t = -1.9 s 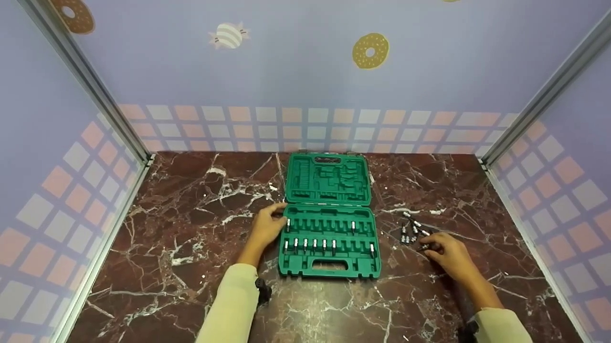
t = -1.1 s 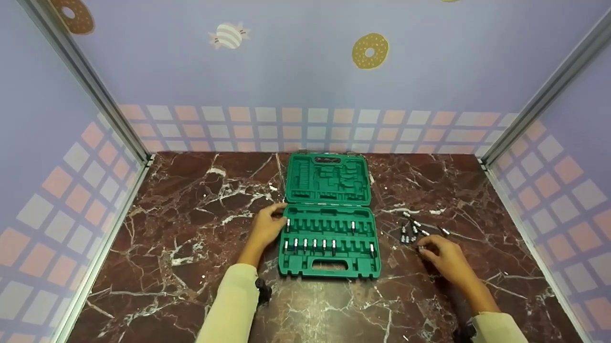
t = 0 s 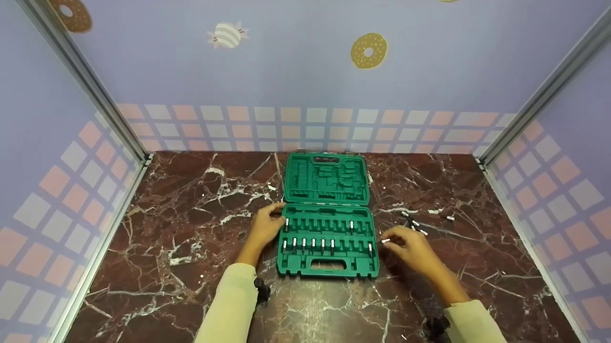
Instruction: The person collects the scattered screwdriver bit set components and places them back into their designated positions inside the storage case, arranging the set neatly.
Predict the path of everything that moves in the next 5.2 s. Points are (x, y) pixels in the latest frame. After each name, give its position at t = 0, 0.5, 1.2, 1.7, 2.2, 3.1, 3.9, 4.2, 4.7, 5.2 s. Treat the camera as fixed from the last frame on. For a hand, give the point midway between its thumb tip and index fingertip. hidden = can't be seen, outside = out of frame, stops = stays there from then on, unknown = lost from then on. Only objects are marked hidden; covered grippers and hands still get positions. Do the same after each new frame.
silver and black bit socket: (388, 241) (365, 242) (347, 241) (342, 244) stops
right hand: (379, 238) (357, 239) (341, 238) (337, 239) (336, 237) (337, 236) (344, 231) (354, 230) (379, 232) (405, 229)

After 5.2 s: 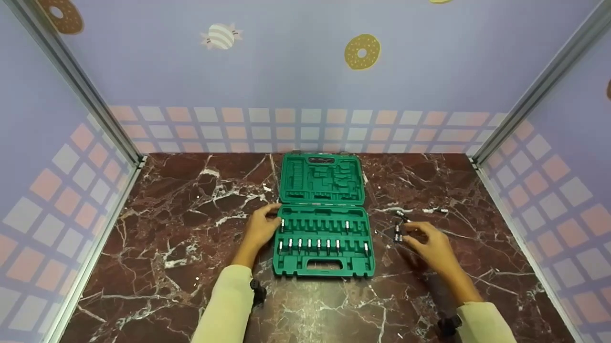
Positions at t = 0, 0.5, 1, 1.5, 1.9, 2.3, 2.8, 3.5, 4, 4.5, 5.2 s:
silver and black bit socket: (418, 231) (418, 231) (418, 231) (417, 231) (419, 231) (421, 232) (413, 236) (389, 240) (370, 241) (356, 242) (348, 244)
right hand: (400, 228) (415, 228) (413, 228) (415, 229) (416, 229) (418, 228) (407, 231) (382, 236) (365, 237) (350, 238) (342, 239)

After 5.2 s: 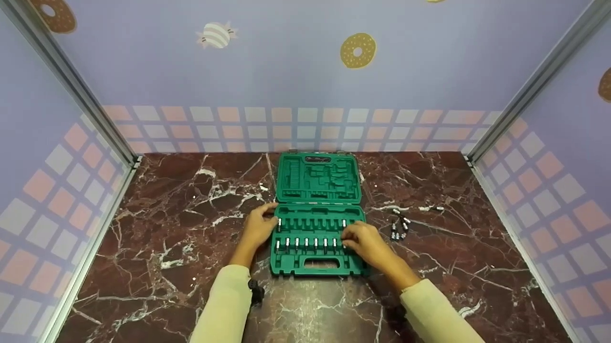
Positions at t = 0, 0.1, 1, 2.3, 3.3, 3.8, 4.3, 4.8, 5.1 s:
right hand: (339, 237) (339, 236) (339, 234) (360, 230) (397, 231) stops

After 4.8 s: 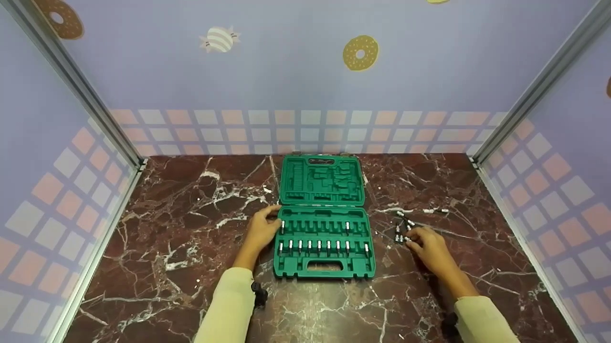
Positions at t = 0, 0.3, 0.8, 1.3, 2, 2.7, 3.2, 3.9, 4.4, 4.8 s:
silver and black bit socket: (409, 239) (409, 239) (404, 238) (390, 239) (369, 242) (359, 244) stops
right hand: (403, 235) (403, 235) (399, 233) (384, 236) (363, 237) (352, 241) (352, 239) stops

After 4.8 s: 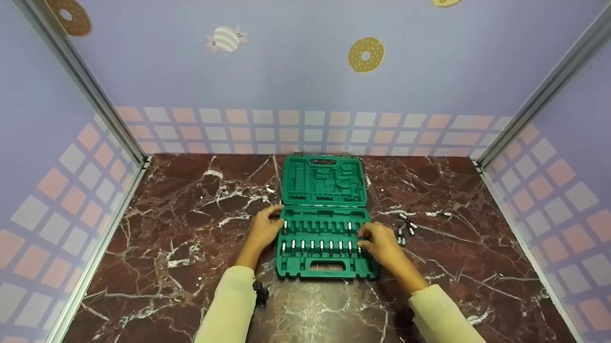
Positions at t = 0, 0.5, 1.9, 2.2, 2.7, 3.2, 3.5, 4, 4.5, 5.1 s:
silver and black bit socket: (404, 240) (404, 240) (404, 240) (403, 241) (404, 242) (408, 242) (409, 243) (412, 240) (398, 235) (377, 231)
right hand: (356, 236) (356, 238) (399, 234) (398, 236) (399, 237) (401, 238) (403, 238) (405, 234) (391, 229) (368, 227)

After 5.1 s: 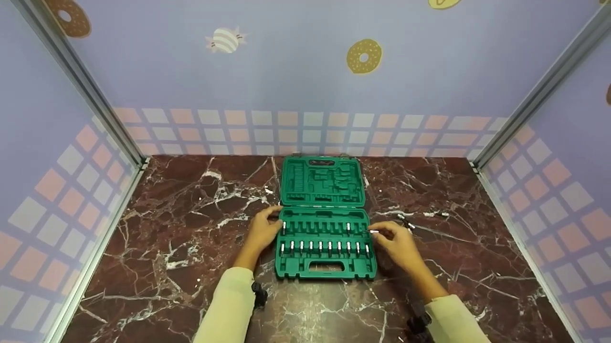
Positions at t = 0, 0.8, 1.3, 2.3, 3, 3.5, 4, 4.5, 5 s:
silver and black bit socket: (375, 232) (334, 226) (311, 225) (294, 225) stops
right hand: (367, 227) (327, 222) (305, 220) (288, 219) (288, 217) (288, 217) (288, 216) (289, 215) (296, 211)

